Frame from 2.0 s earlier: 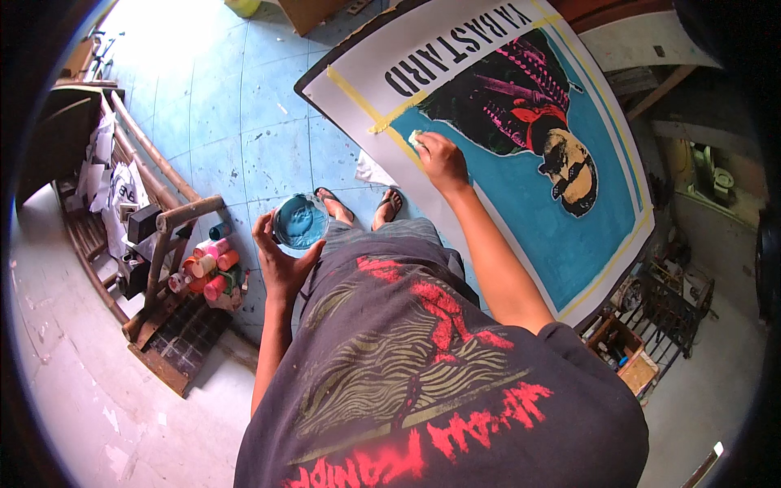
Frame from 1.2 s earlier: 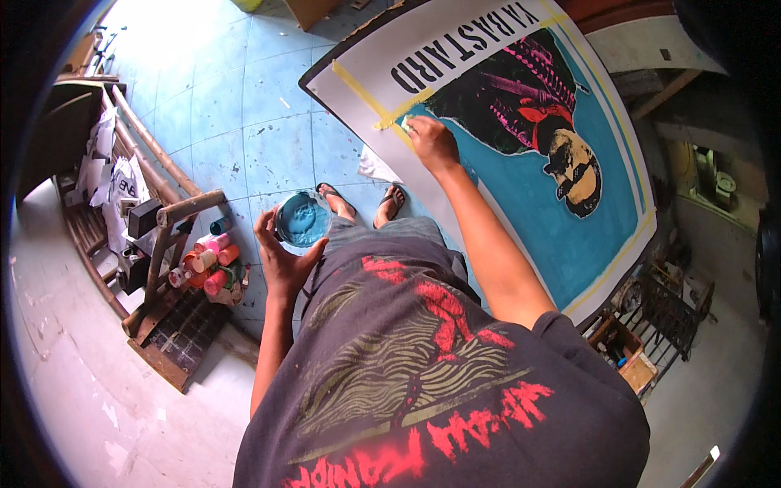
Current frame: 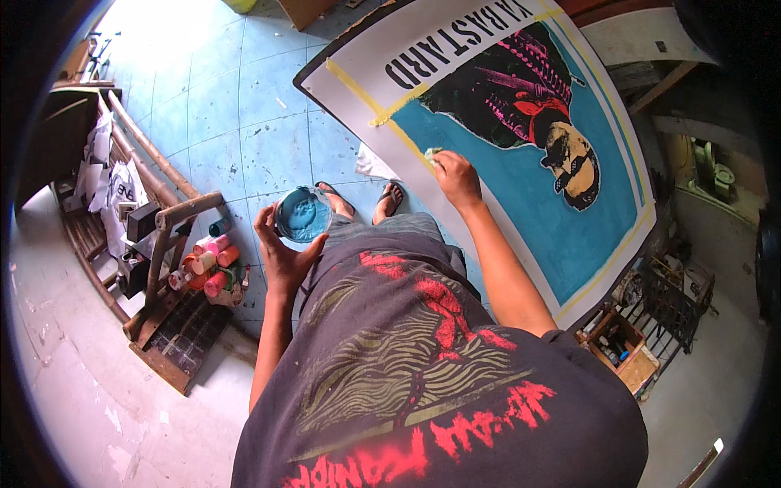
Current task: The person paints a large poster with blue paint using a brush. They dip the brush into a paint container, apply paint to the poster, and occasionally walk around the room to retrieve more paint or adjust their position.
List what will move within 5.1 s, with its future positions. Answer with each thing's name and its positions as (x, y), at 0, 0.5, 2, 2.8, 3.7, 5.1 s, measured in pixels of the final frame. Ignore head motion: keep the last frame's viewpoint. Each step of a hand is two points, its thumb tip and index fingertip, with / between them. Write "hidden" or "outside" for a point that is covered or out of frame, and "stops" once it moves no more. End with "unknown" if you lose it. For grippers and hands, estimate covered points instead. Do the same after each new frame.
small paint-stained sponge: (432, 156) (446, 166) (427, 124) (434, 113) (450, 148) (471, 180)
left hand: (323, 236)/(270, 205) (327, 236)/(274, 203) (325, 237)/(272, 205) (324, 238)/(270, 206) (323, 231)/(270, 200) (329, 229)/(280, 192)
right hand: (436, 163)/(435, 155) (450, 175)/(449, 167) (432, 128)/(431, 121) (438, 117)/(439, 112) (454, 154)/(453, 145) (476, 186)/(474, 180)

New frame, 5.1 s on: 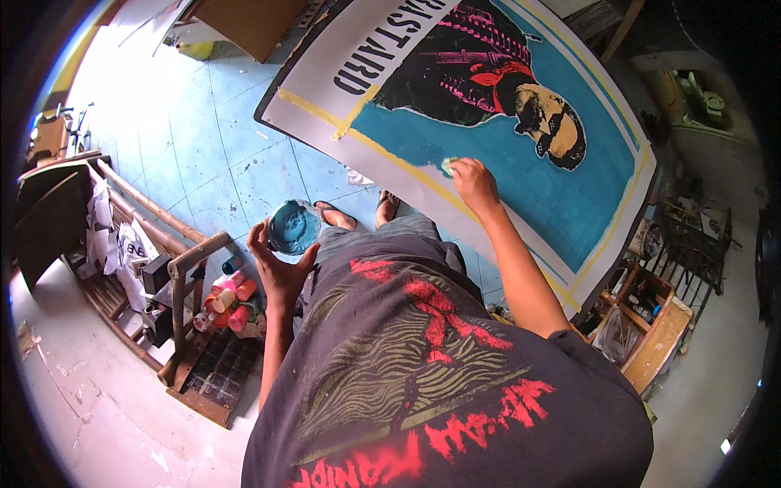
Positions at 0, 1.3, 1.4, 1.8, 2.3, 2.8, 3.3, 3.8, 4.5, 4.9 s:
small paint-stained sponge: (449, 166) (424, 166) (425, 164) (427, 166) (412, 160) (400, 147) (440, 176) (426, 172) (437, 163) (389, 122)
right hand: (455, 170)/(452, 165) (430, 177)/(426, 169) (432, 176)/(427, 168) (434, 176)/(429, 169) (421, 169)/(415, 162) (408, 154)/(404, 146) (445, 188)/(443, 179) (433, 182)/(429, 174) (444, 174)/(439, 164) (397, 131)/(392, 126)

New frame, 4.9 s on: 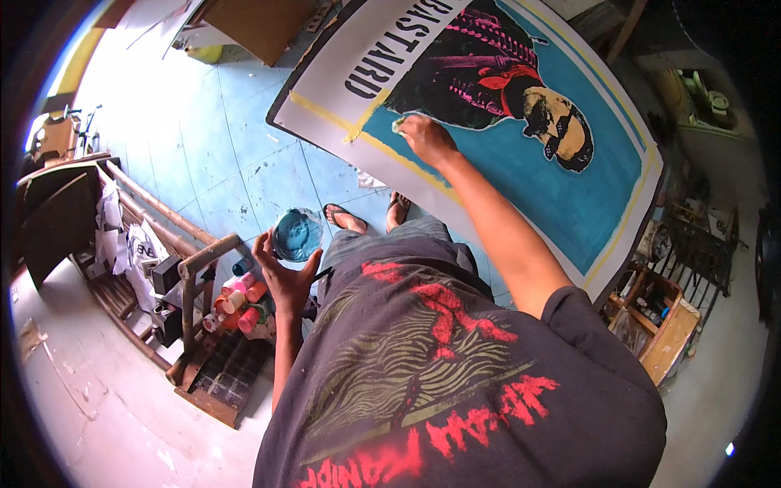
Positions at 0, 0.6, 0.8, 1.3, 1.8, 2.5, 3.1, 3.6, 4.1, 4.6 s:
clear cup of blue paint: (297, 235) (298, 231) (295, 235) (297, 226) (286, 233) (284, 237) (283, 236) (283, 237) (283, 240) (278, 242)
small paint-stained sponge: (398, 126) (405, 141) (390, 135) (469, 179) (428, 140) (398, 120) (396, 116) (392, 128) (435, 166) (373, 129)
left hand: (316, 251)/(265, 233) (318, 247)/(265, 230) (316, 250)/(263, 233) (317, 241)/(266, 223) (307, 247)/(256, 232) (307, 249)/(255, 237) (305, 247)/(253, 236) (307, 248)/(255, 238) (305, 251)/(257, 243) (302, 252)/(252, 243)
right hand: (406, 135)/(401, 130) (413, 149)/(407, 142) (399, 142)/(395, 141) (479, 187)/(474, 182) (438, 146)/(435, 146) (406, 124)/(401, 121) (403, 119)/(400, 117) (401, 133)/(397, 130) (441, 161)/(443, 165) (382, 125)/(380, 127)

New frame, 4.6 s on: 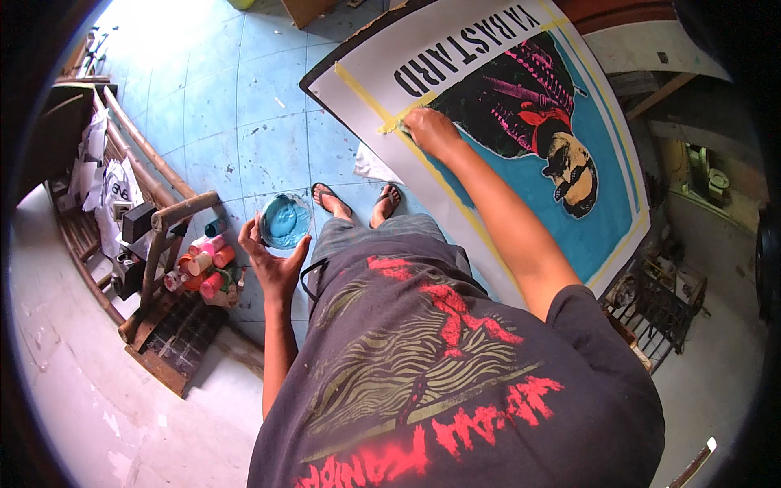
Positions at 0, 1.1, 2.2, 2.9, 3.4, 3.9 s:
clear cup of blue paint: (283, 221) (284, 220) (301, 211) (294, 237) (294, 281) (356, 278)
small paint-stained sponge: (404, 126) (413, 114) (482, 183) (480, 188) (471, 188) (472, 200)
left hand: (305, 237)/(255, 217) (307, 235)/(255, 217) (319, 230)/(267, 203) (312, 255)/(262, 232) (313, 293)/(265, 280) (372, 293)/(327, 278)
right hand: (415, 125)/(411, 126) (420, 115)/(419, 115) (492, 192)/(487, 190) (486, 197)/(483, 193) (477, 198)/(474, 192) (478, 211)/(475, 208)

